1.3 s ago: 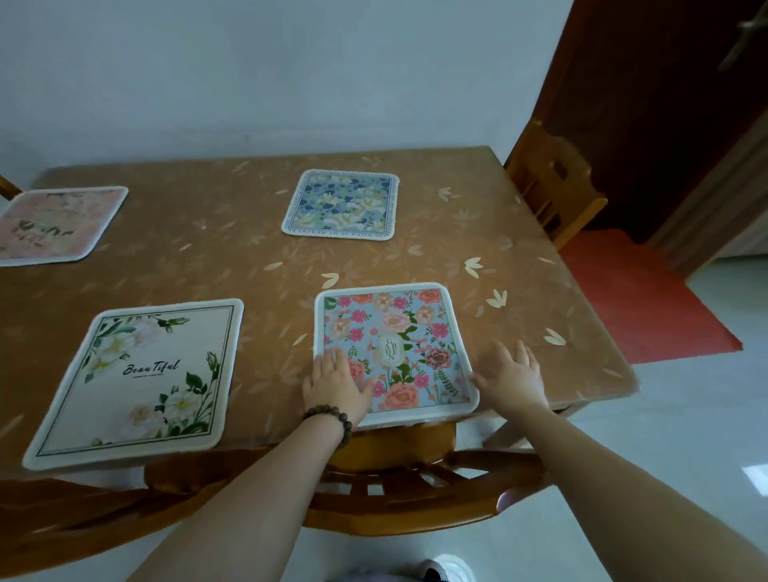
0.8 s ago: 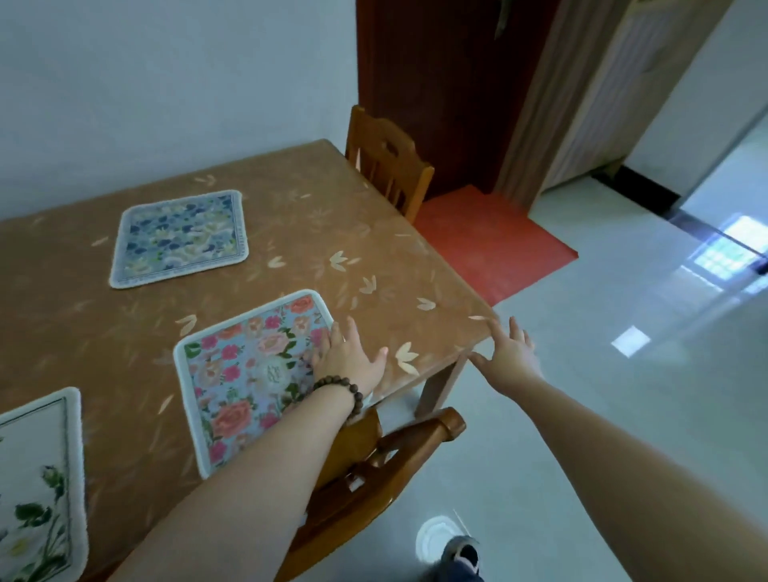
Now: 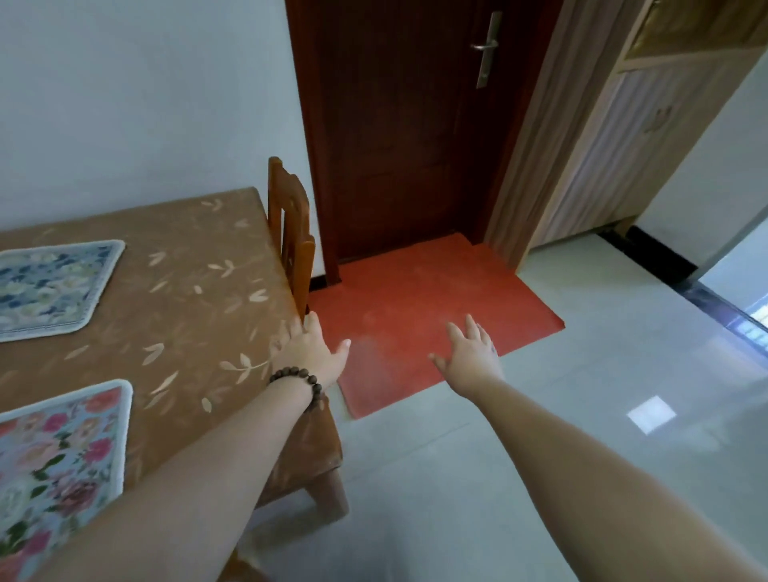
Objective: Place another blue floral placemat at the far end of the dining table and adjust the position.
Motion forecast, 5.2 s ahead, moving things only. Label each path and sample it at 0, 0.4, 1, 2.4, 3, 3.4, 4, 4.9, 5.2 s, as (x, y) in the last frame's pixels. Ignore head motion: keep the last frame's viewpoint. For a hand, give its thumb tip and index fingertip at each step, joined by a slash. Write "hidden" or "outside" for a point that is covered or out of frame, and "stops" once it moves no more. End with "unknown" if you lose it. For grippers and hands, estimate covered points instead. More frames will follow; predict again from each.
blue floral placemat: (43, 288) (43, 288) (43, 288) (43, 288) (43, 288) (38, 288) (98, 280) (199, 261) (199, 261)
left hand: (346, 335)/(309, 307) (328, 260)/(293, 254) (257, 200)/(221, 208) (164, 253)/(133, 273) (110, 284)/(66, 299) (90, 295)/(66, 298) (154, 291)/(136, 289) (253, 254)/(235, 268) (246, 260)/(215, 283)
right hand: (433, 348)/(450, 317) (402, 267)/(409, 245) (304, 187)/(301, 178) (175, 231)/(158, 234) (112, 272)/(82, 269) (104, 264)/(83, 275) (155, 256)/(141, 266) (253, 242)/(228, 246) (247, 248)/(219, 227)

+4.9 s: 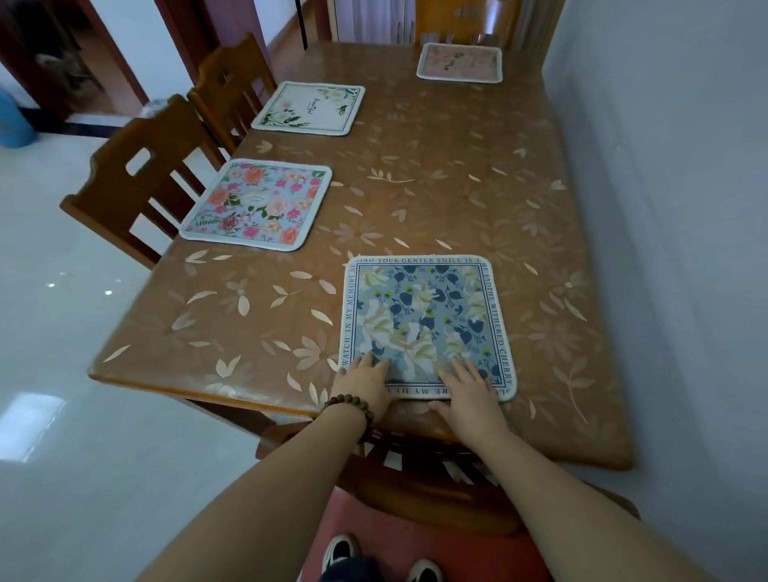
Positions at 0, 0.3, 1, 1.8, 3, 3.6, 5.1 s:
blue floral placemat: (424, 322) (425, 322) (427, 319) (427, 318) (433, 318) (434, 320) (431, 349)
left hand: (396, 387)/(388, 357) (377, 370)/(356, 325) (382, 395)/(371, 343) (364, 355)/(353, 307) (375, 322)/(366, 285) (373, 355)/(349, 321) (380, 407)/(362, 361)
right hand: (429, 396)/(439, 361) (419, 384)/(484, 358) (434, 387)/(477, 340) (458, 371)/(489, 332) (444, 348)/(489, 333) (463, 332)/(497, 302) (459, 429)/(496, 371)

